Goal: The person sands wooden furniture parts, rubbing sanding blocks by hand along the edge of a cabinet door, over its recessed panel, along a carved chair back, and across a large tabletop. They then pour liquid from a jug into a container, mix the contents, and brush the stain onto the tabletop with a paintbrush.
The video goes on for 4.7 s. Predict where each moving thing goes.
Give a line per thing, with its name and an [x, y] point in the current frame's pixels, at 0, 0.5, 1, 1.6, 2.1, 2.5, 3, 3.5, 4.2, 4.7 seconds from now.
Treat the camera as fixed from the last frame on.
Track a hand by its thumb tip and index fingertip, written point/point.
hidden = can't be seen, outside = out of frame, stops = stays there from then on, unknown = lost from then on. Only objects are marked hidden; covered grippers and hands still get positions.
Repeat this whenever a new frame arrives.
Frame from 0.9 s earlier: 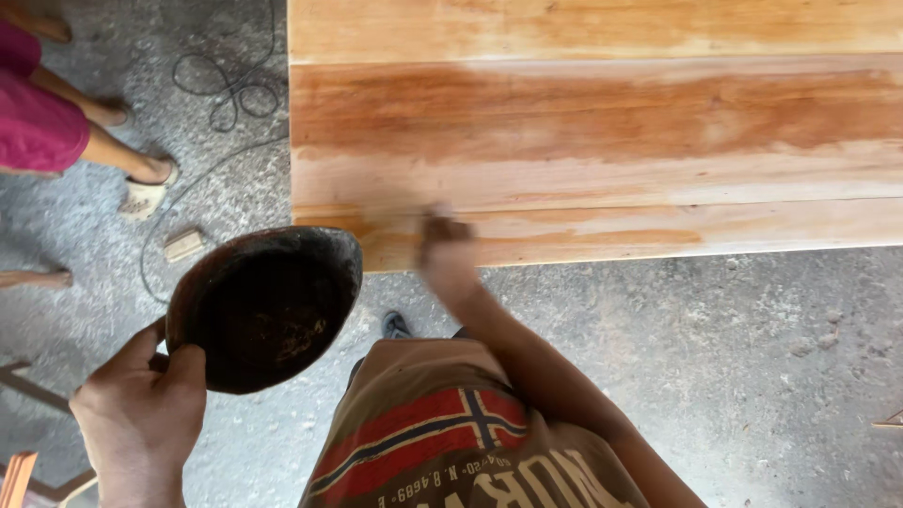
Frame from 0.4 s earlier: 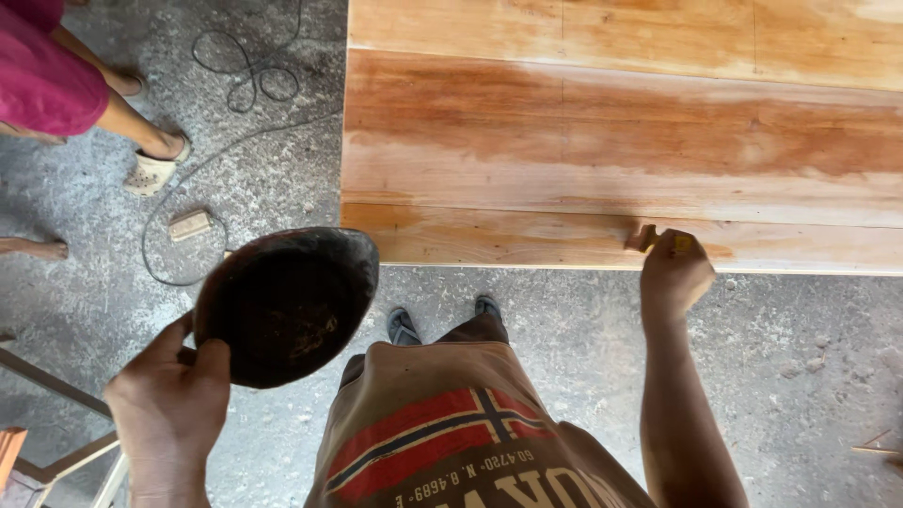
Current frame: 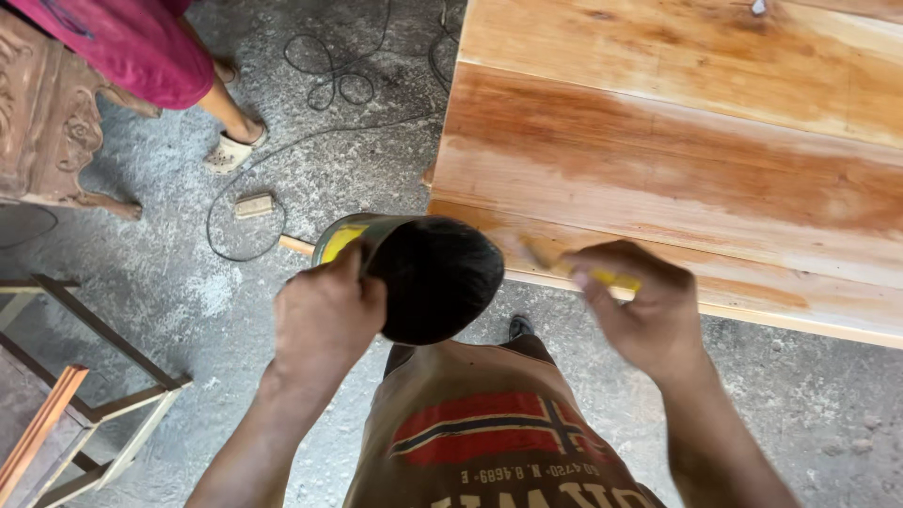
open metal can with yellow label: [412, 274] [447, 250] [408, 260] [348, 286] [358, 280] [371, 264] [464, 275] [570, 268] [698, 302] [776, 307]
paintbrush with yellow handle: [576, 268] [628, 259] [663, 253] [706, 259] [607, 265] [516, 249] [728, 290] [866, 368] [768, 343] [784, 317]
left hand: [363, 275]/[359, 260] [419, 250]/[409, 249] [334, 253]/[332, 260] [278, 290]/[278, 275] [281, 283]/[285, 271] [303, 262]/[301, 261] [408, 273]/[406, 244] [531, 268]/[524, 239] [660, 266]/[660, 260] [756, 311]/[787, 267]
right hand: [570, 274]/[565, 261] [463, 284]/[459, 280] [662, 244]/[653, 241] [721, 240]/[701, 254] [622, 267]/[619, 262] [529, 260]/[523, 241] [718, 296]/[726, 295] [880, 369]/[862, 362] [774, 357]/[777, 346] [698, 332]/[702, 337]

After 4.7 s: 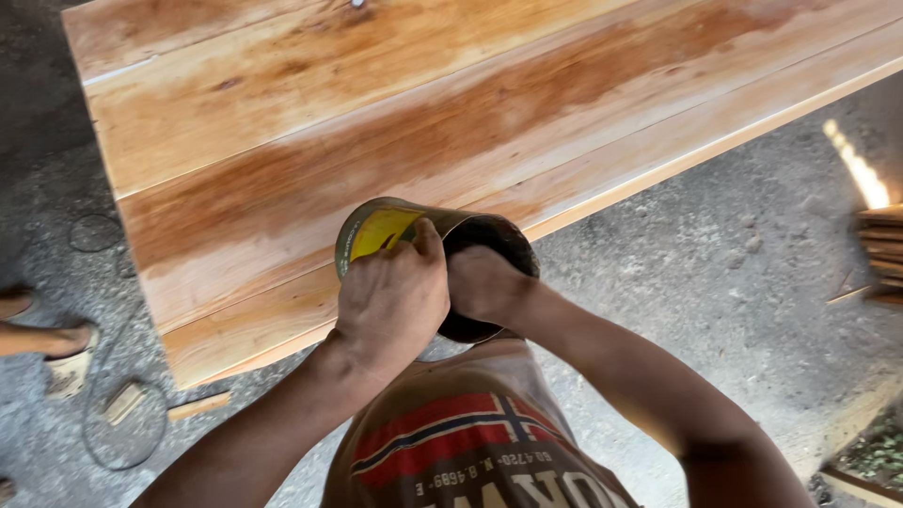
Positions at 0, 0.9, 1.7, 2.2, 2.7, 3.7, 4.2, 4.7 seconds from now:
open metal can with yellow label: [435, 257] [413, 218] [362, 248] [392, 243] [424, 202] [466, 170] [477, 164] [466, 210]
paintbrush with yellow handle: [528, 229] [545, 178] [485, 235] [535, 239] [675, 183] [555, 159] [667, 182] [718, 167]
left hand: [420, 272]/[420, 220] [345, 239]/[344, 229] [295, 281]/[290, 262] [325, 259]/[323, 242] [362, 210]/[358, 191] [453, 173]/[421, 137] [428, 173]/[421, 174] [426, 228]/[420, 224]
right hand: [446, 297]/[455, 298] [551, 178]/[541, 180] [498, 238]/[485, 233] [542, 255]/[531, 238] [681, 180]/[677, 173] [572, 164]/[561, 154] [677, 176]/[670, 181] [737, 158]/[721, 165]

